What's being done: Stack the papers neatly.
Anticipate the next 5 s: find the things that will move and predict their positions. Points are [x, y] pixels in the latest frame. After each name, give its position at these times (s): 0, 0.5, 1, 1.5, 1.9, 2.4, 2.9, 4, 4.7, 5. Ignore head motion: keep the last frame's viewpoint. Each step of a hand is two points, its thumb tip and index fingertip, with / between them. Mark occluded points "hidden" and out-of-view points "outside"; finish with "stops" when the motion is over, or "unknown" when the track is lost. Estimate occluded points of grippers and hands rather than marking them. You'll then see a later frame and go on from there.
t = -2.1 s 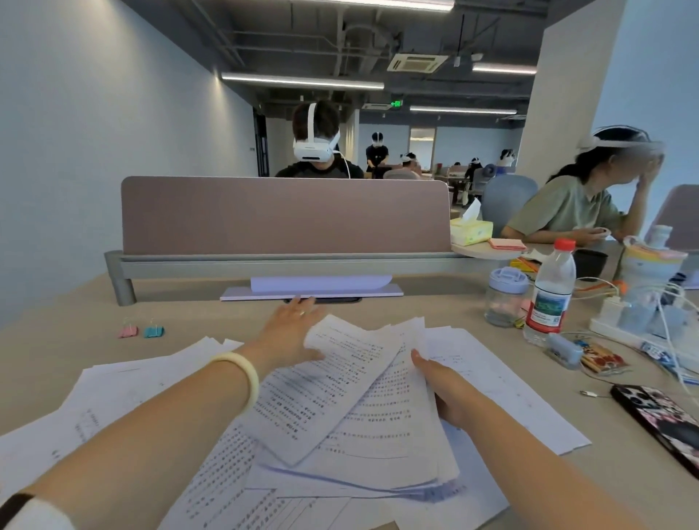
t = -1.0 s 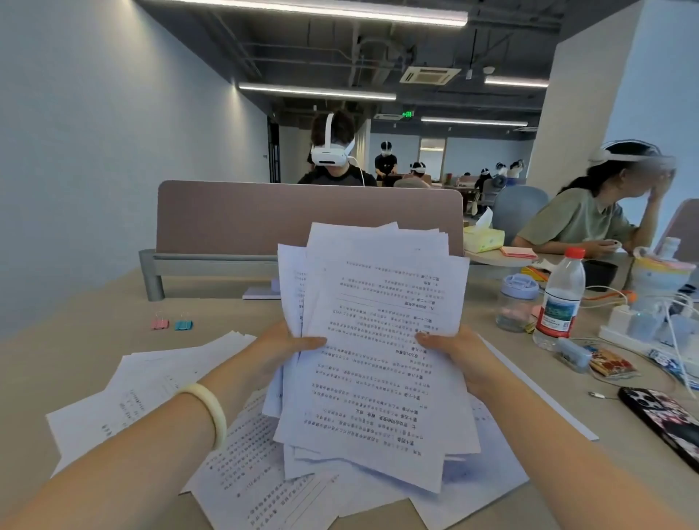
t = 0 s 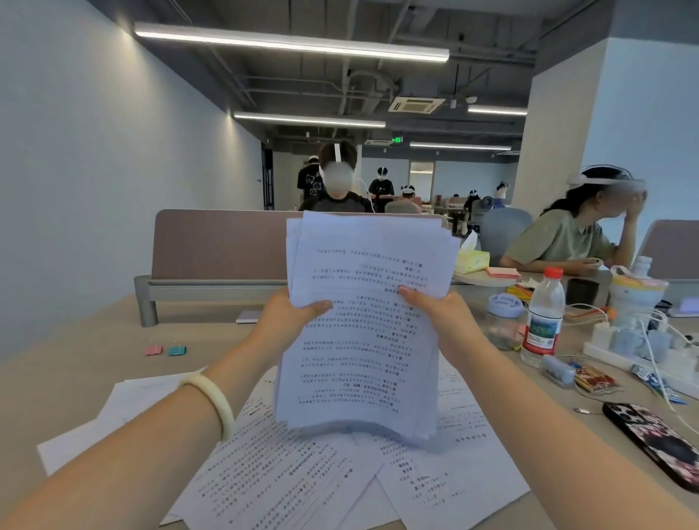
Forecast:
stack of printed white papers: [366, 326] [361, 331] [353, 332] [357, 342] [358, 346] [357, 343] [309, 380] [284, 439] [236, 440] [231, 440]
left hand: [332, 300]/[327, 288] [321, 293]/[322, 287] [318, 328]/[321, 319] [328, 322]/[324, 306] [332, 331]/[331, 319] [326, 329]/[326, 316] [258, 350]/[259, 333] [158, 456]/[143, 435] [195, 422]/[169, 417] [189, 427]/[175, 419]
right hand: [398, 291]/[400, 285] [411, 265]/[407, 270] [386, 318]/[386, 320] [404, 292]/[411, 294] [286, 286]/[297, 232] [408, 297]/[424, 276] [348, 354]/[344, 346] [318, 403]/[328, 382] [278, 438]/[296, 401] [264, 433]/[279, 390]

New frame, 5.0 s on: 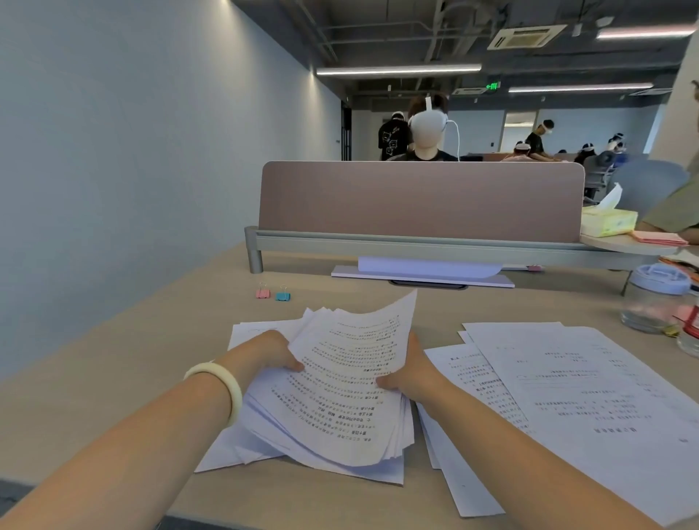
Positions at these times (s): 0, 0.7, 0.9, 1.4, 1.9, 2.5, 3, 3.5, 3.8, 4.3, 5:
stack of printed white papers: [341, 382] [294, 383] [288, 385] [243, 380] [286, 383] [294, 383] [387, 323] [522, 290] [527, 308] [532, 312] [534, 319]
left hand: [304, 365]/[290, 356] [256, 352]/[243, 345] [252, 356]/[241, 349] [198, 359]/[188, 357] [247, 373]/[234, 365] [249, 381]/[243, 382] [340, 341]/[337, 334] [470, 273]/[455, 247] [492, 263]/[480, 252] [515, 325]/[495, 297] [507, 336]/[486, 314]
right hand: [374, 381]/[386, 342] [345, 418]/[343, 406] [348, 430]/[341, 418] [350, 427]/[342, 426] [345, 351]/[355, 360] [350, 376]/[355, 377] [461, 360]/[449, 332] [581, 297]/[583, 262] [590, 280]/[591, 257] [657, 165]/[665, 178] [463, 247]/[469, 173]

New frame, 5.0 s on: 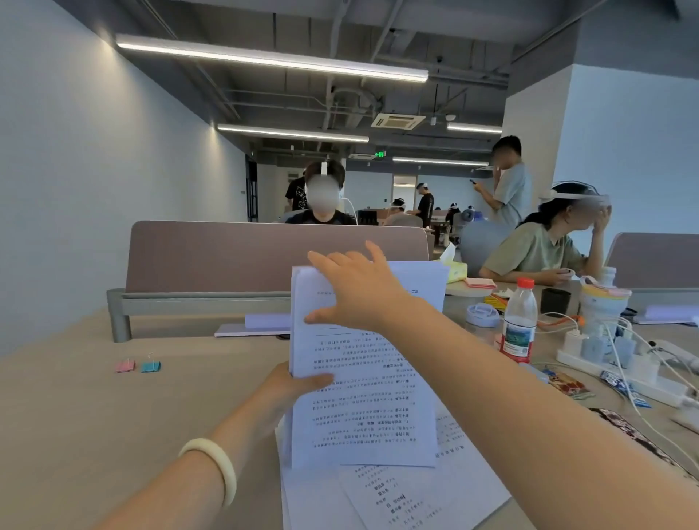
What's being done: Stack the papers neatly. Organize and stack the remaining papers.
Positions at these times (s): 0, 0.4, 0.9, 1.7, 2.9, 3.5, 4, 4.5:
stack of printed white papers: [366, 366] [364, 358] [415, 383] [432, 441] [400, 474] [369, 422] [414, 442] [435, 429]
left hand: [342, 385]/[339, 364] [335, 379]/[335, 361] [357, 386]/[356, 384] [346, 473]/[313, 419] [362, 456]/[353, 429] [331, 413]/[328, 391] [362, 420]/[359, 408] [373, 398]/[380, 384]
right hand: [303, 309]/[308, 245] [410, 334]/[434, 306] [449, 368]/[452, 359] [460, 420]/[466, 388] [428, 449]/[433, 408] [462, 399]/[472, 387] [449, 421]/[464, 411] [495, 405]/[513, 407]

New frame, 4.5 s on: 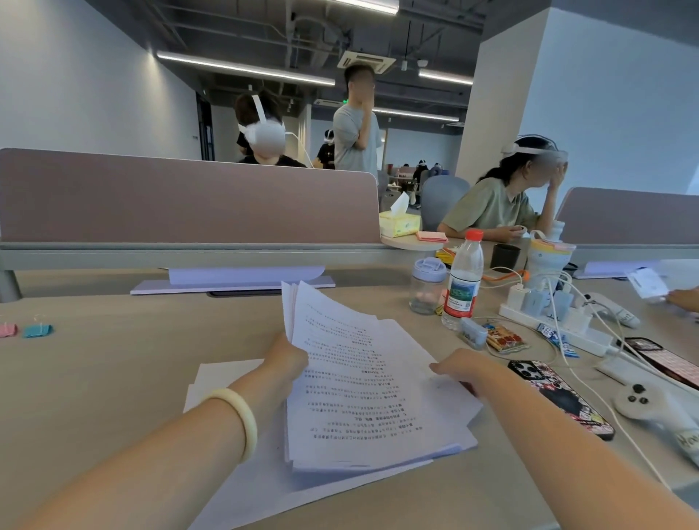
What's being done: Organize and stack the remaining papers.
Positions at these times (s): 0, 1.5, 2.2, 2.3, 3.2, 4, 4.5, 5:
stack of printed white papers: [366, 388] [248, 326] [190, 418] [189, 419] [193, 371] [215, 303] [208, 308] [209, 310]
left hand: [299, 359]/[309, 343] [70, 367]/[62, 390] [123, 389]/[108, 391] [116, 393]/[103, 397] [103, 424]/[117, 368] [149, 263]/[161, 253] [167, 298]/[172, 277] [169, 308]/[177, 281]
right hand: [430, 362]/[448, 362] [304, 350]/[305, 337] [246, 396]/[267, 378] [251, 394]/[269, 375] [241, 364]/[254, 358] [283, 246]/[286, 249] [276, 262]/[273, 264] [264, 271]/[288, 255]

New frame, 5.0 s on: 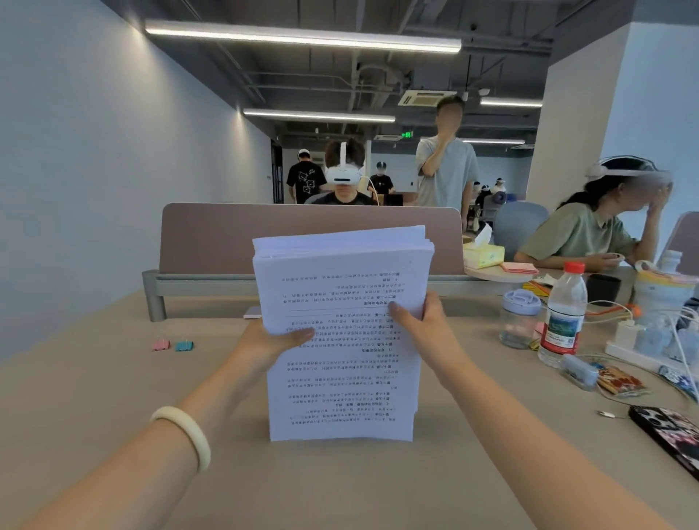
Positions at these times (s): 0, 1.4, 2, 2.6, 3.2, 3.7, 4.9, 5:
stack of printed white papers: [343, 335] [340, 332] [357, 393] [350, 336] [347, 364] [357, 321] [362, 333] [360, 315]
left hand: [319, 333]/[315, 310] [243, 323]/[239, 310] [291, 377]/[293, 359] [286, 340]/[286, 325] [291, 355]/[290, 342] [309, 293]/[282, 245] [322, 320]/[322, 311] [319, 305]/[317, 298]
right hand: [389, 304]/[404, 289] [405, 324]/[399, 313] [421, 352]/[414, 349] [428, 321]/[421, 306] [412, 354]/[414, 345] [396, 270]/[397, 267] [402, 307]/[399, 303] [405, 289]/[404, 288]

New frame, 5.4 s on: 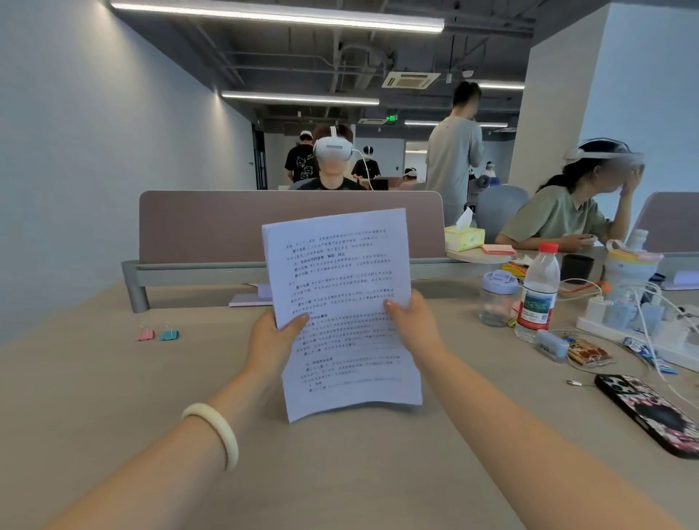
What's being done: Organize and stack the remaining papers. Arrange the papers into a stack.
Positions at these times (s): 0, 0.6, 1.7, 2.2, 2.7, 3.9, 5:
stack of printed white papers: [343, 313] [350, 347] [330, 335] [339, 312] [335, 328] [342, 313] [331, 341]
left hand: [306, 310]/[305, 301] [292, 318]/[297, 310] [269, 333]/[269, 324] [235, 306]/[221, 291] [303, 306]/[304, 294] [311, 315]/[307, 303] [267, 310]/[266, 309]
right hand: [388, 298]/[384, 291] [359, 296]/[354, 288] [390, 322]/[392, 315] [398, 282]/[399, 278] [351, 263]/[368, 258] [377, 313]/[379, 306] [420, 308]/[417, 303]

